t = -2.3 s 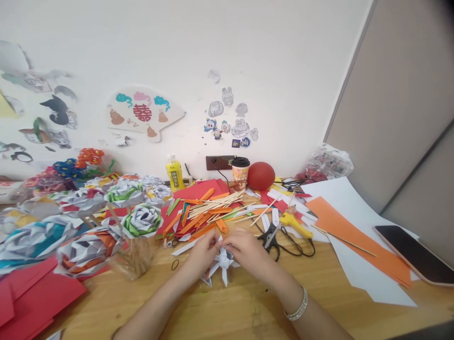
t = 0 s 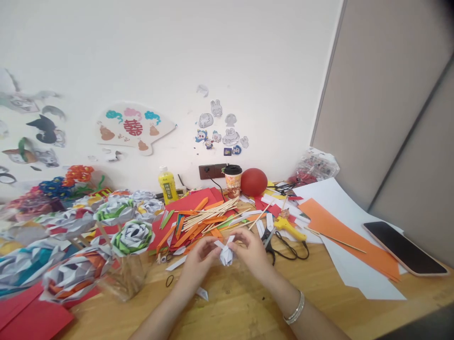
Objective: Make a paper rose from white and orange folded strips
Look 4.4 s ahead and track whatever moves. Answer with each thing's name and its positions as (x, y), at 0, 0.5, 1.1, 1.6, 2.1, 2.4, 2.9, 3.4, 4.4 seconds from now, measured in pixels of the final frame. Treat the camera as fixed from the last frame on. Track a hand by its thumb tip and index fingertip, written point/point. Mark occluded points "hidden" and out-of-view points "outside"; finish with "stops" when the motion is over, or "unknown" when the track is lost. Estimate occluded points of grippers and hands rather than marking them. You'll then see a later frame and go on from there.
white and orange paper rose in progress: (226, 255) (221, 254) (218, 256) (221, 260) (225, 261) (223, 264) (221, 262) stops
left hand: (221, 247)/(219, 243) (216, 247)/(217, 243) (217, 247)/(219, 241) (220, 249)/(220, 251) (225, 254)/(222, 253) (223, 251)/(224, 245) (222, 252)/(220, 250) stops
right hand: (230, 244)/(230, 236) (229, 246)/(227, 237) (226, 250)/(219, 245) (226, 247)/(226, 248) (228, 245)/(228, 248) (225, 246)/(227, 247) (226, 250)/(224, 251) (227, 252)/(224, 252) (229, 254)/(223, 256)

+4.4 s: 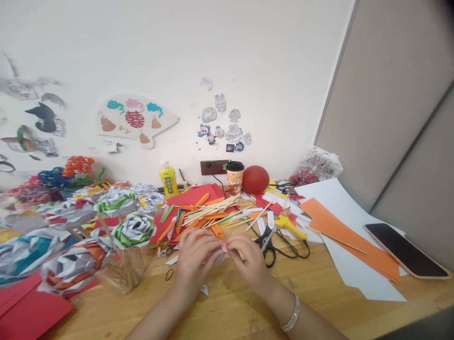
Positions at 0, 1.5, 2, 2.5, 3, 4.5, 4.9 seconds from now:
white and orange paper rose in progress: (222, 255) (223, 275) (223, 276) (223, 268) (219, 266) (214, 257) (215, 252)
left hand: (220, 249)/(223, 247) (225, 260)/(218, 259) (224, 263)/(219, 263) (222, 255)/(220, 260) (223, 245)/(219, 253) (217, 237)/(211, 241) (213, 235)/(211, 237)
right hand: (230, 250)/(224, 252) (221, 260)/(226, 256) (222, 262)/(225, 258) (225, 258)/(219, 257) (223, 254)/(221, 258) (216, 264)/(211, 244) (228, 242)/(225, 234)

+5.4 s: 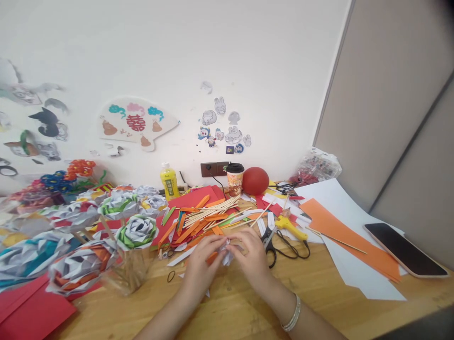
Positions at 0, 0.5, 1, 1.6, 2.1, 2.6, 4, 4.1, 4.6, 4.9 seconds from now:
white and orange paper rose in progress: (226, 256) (228, 257) (230, 274) (226, 273) (223, 269) (218, 264) (227, 254) (227, 255) (227, 259) (225, 262)
left hand: (225, 250)/(229, 242) (224, 251)/(226, 248) (230, 261)/(225, 259) (225, 260)/(221, 262) (229, 250)/(222, 259) (222, 243)/(215, 254) (225, 249)/(227, 246) (224, 248)/(225, 244) (223, 249)/(223, 248) (223, 250)/(223, 247)
right hand: (230, 244)/(228, 239) (229, 246)/(228, 246) (228, 256)/(229, 255) (228, 258)/(228, 260) (226, 254)/(226, 260) (226, 260)/(217, 263) (230, 242)/(228, 238) (230, 243)/(229, 241) (229, 246)/(229, 243) (228, 247)/(229, 245)

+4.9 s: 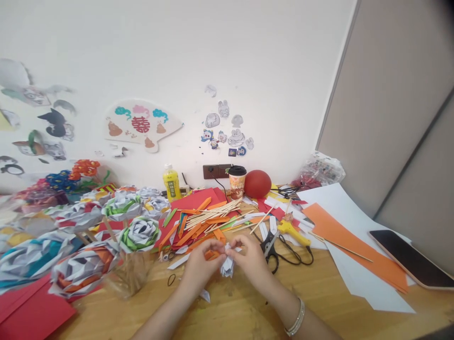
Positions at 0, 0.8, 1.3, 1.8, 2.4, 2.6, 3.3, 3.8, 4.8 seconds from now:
white and orange paper rose in progress: (227, 266) (225, 274) (226, 277) (226, 284) (221, 274) (221, 271) (215, 267) (221, 257) (226, 262)
left hand: (225, 254)/(225, 250) (226, 255)/(224, 259) (224, 264)/(223, 264) (221, 270)/(222, 274) (226, 252)/(219, 261) (222, 249)/(217, 257) (217, 243)/(213, 254) (218, 239)/(218, 247) (227, 252)/(225, 250)
right hand: (230, 251)/(231, 249) (227, 258)/(228, 255) (227, 262)/(227, 261) (228, 267)/(228, 270) (224, 259)/(224, 267) (222, 258)/(219, 264) (222, 270)/(210, 259) (235, 242)/(230, 239) (229, 251)/(230, 248)

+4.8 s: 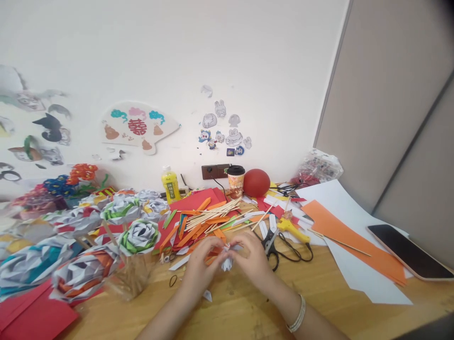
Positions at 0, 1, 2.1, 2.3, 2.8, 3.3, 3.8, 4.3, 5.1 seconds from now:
white and orange paper rose in progress: (226, 262) (230, 275) (229, 275) (228, 273) (227, 276) (225, 273) (225, 279) (223, 276) (221, 264)
left hand: (227, 252)/(225, 249) (230, 258)/(224, 260) (222, 262)/(225, 263) (224, 254)/(223, 258) (224, 257)/(219, 261) (221, 255)/(218, 258) (222, 259)/(220, 262) (219, 257)/(217, 261) (219, 245)/(215, 250)
right hand: (229, 250)/(230, 247) (229, 261)/(230, 255) (229, 261)/(230, 264) (227, 259)/(227, 261) (226, 262)/(223, 267) (223, 262)/(220, 267) (223, 269)/(222, 267) (225, 267)/(221, 271) (227, 261)/(217, 258)

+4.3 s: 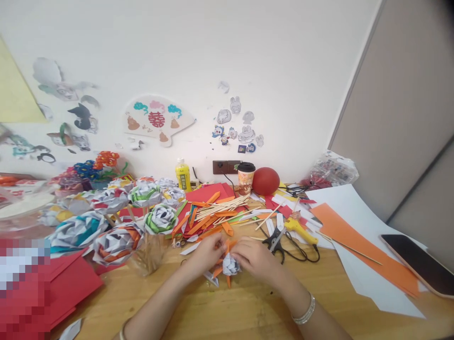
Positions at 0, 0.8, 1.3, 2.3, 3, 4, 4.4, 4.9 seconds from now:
white and orange paper rose in progress: (231, 264) (230, 253) (237, 250) (234, 262) (232, 261) (228, 257) (230, 262) (226, 257)
left hand: (227, 247)/(225, 251) (227, 235)/(224, 240) (236, 240)/(233, 238) (235, 246)/(231, 250) (234, 240)/(233, 248) (231, 237)/(225, 245) (232, 242)/(228, 249) (229, 235)/(223, 242)
right hand: (233, 256)/(229, 259) (236, 251)/(226, 247) (240, 237)/(241, 234) (235, 249)/(239, 244) (235, 246)/(234, 250) (235, 246)/(226, 243) (233, 250)/(228, 254) (233, 253)/(222, 250)

